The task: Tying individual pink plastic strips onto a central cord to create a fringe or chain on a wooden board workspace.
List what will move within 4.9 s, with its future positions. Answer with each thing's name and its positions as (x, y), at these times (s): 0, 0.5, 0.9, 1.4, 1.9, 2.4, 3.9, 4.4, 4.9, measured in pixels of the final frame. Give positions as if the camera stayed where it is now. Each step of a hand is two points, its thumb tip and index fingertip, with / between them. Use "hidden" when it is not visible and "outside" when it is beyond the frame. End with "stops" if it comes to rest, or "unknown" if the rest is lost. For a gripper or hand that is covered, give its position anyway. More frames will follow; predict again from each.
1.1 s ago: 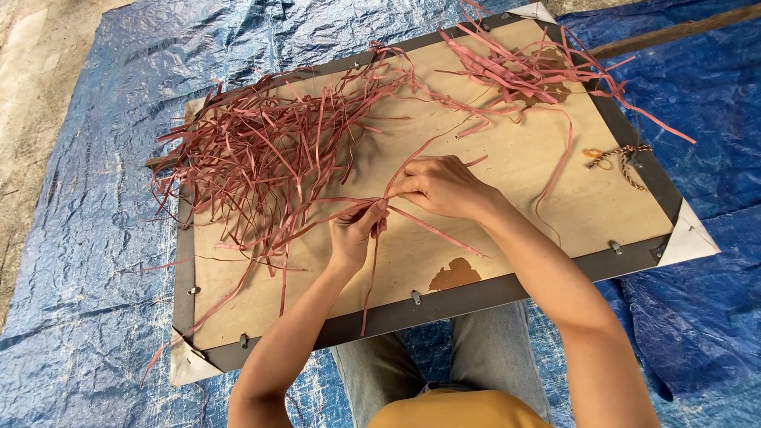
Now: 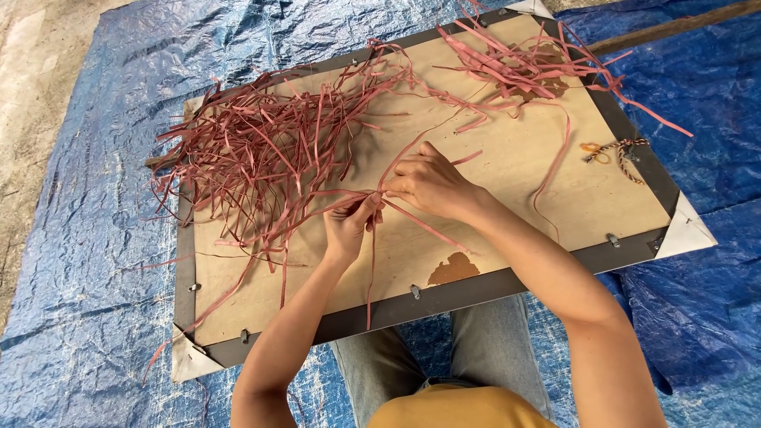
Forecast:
knotted bunch of pink plastic strips: (379, 195) (362, 189) (362, 186) (360, 186) (355, 185) (360, 188) (373, 195) stops
single pink plastic strip: (556, 160) (556, 165) (555, 168) (561, 161) (542, 166) (410, 199) (385, 192) stops
left hand: (376, 194)/(378, 201) (362, 185)/(368, 197) (359, 185)/(367, 194) (360, 183)/(364, 191) (354, 181)/(356, 188) (359, 185)/(360, 189) (376, 194)/(377, 198) stops
right hand: (386, 192)/(392, 190) (499, 134)/(493, 119) (558, 157)/(558, 162) (560, 159)/(565, 151) (533, 176)/(531, 153) (407, 201)/(405, 191) (379, 191)/(387, 190) (380, 187)/(385, 185) (385, 184)/(389, 185)

